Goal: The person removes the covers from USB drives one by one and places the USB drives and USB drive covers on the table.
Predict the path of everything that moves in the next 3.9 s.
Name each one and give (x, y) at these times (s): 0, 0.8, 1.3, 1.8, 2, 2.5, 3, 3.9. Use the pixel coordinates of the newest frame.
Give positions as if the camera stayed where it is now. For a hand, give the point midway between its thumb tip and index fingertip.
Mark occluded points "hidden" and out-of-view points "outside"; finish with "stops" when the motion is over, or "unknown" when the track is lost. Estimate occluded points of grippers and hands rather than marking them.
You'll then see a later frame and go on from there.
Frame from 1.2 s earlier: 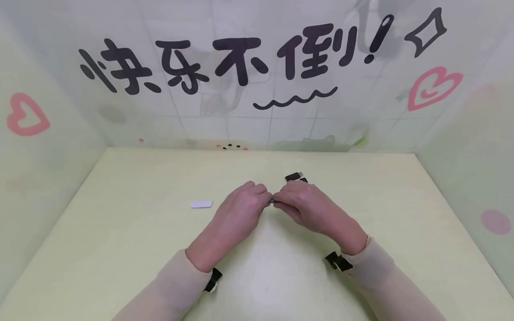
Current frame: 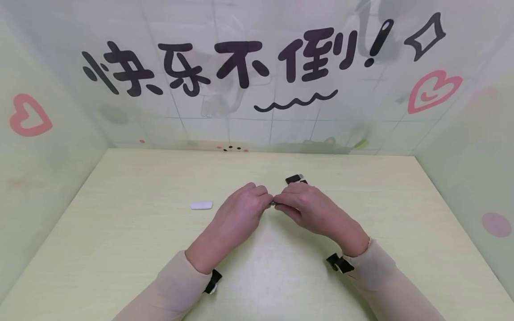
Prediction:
gray USB drive: (270, 202) (269, 203) (268, 202) (267, 201) (266, 200) (265, 194) (267, 183) (276, 183)
gray USB cap: (275, 203) (276, 203) (277, 202) (280, 202) (283, 199) (294, 193) (301, 193) (306, 196)
left hand: (262, 205) (262, 204) (261, 204) (259, 203) (259, 202) (257, 196) (256, 184) (265, 184)
right hand: (268, 209) (268, 207) (269, 206) (269, 205) (272, 203) (284, 198) (293, 197) (297, 200)

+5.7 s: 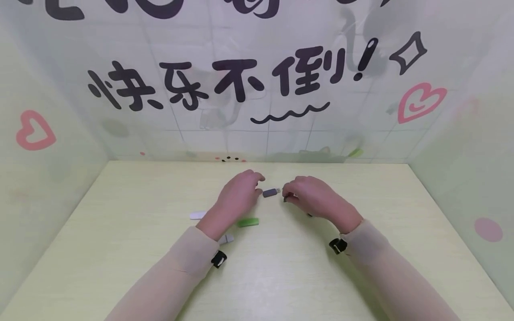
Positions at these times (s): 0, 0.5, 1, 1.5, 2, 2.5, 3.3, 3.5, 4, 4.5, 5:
left hand: (255, 186) (245, 195) (233, 202) (232, 209) (232, 211) (234, 212) (242, 214) (243, 217) (242, 222) stops
right hand: (279, 202) (275, 200) (273, 199) (273, 200) (275, 200) (276, 198) (279, 205) (280, 209) (282, 213) stops

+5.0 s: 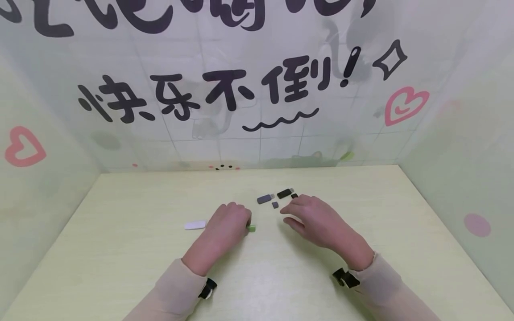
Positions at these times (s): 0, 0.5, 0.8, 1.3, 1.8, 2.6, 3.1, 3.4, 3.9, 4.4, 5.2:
green USB drive: (249, 228) (253, 218) stops
green USB cap: (253, 228) (258, 217) (262, 216) (265, 216) (263, 217) (263, 218) (263, 219) (262, 220) (263, 219) (264, 218) hidden
left hand: (239, 228) (244, 218) (247, 217) (251, 218) (251, 220) (251, 223) (252, 223) (252, 222) (252, 222) (252, 222) (249, 219)
right hand: (276, 218) (271, 215) (262, 216) (256, 219) (256, 222) unknown

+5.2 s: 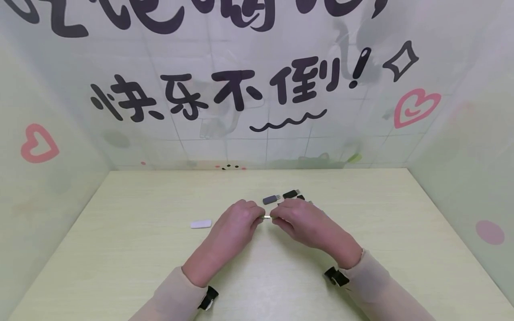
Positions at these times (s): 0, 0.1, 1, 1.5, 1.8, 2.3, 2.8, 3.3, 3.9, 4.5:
green USB drive: (263, 217) (263, 216) (261, 212) (269, 208) (274, 209) (280, 213) stops
green USB cap: hidden hidden (288, 215) (300, 219) (305, 223) (307, 226) (307, 228) (307, 227) (306, 226) (304, 222)
left hand: (255, 219) (255, 219) (253, 213) (260, 209) (264, 210) (270, 212) stops

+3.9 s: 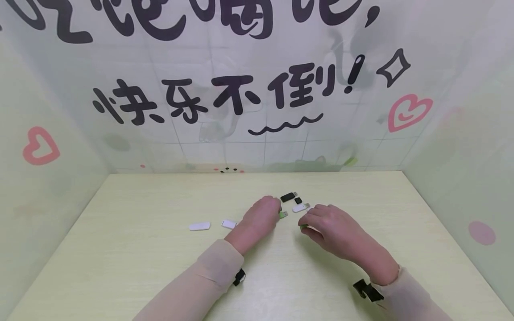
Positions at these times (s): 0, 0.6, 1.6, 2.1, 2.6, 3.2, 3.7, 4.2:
green USB cap: (303, 226) (302, 223) (293, 218) (289, 219) stops
left hand: (270, 214) (270, 212) (250, 221) (240, 226) (236, 224) (232, 221) (229, 219) (227, 218)
right hand: (295, 230) (293, 225) (286, 221) (283, 221) (280, 221) stops

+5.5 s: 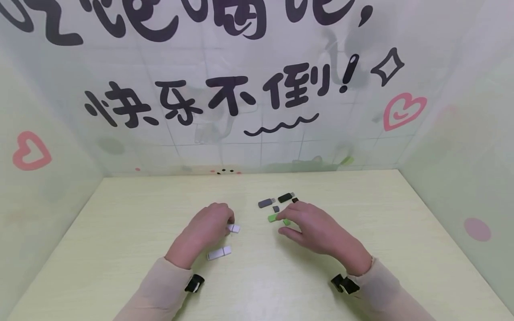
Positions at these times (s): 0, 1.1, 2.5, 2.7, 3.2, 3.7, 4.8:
white USB drive: (230, 227) (241, 211) (258, 212) stops
white USB cap: (236, 229) (248, 210) (265, 210) (265, 211) (264, 212) stops
left hand: (224, 228) (235, 213) (250, 212) (250, 213) stops
right hand: (272, 227) (266, 217) (252, 213) (252, 213) (253, 216) (254, 216) (258, 219)

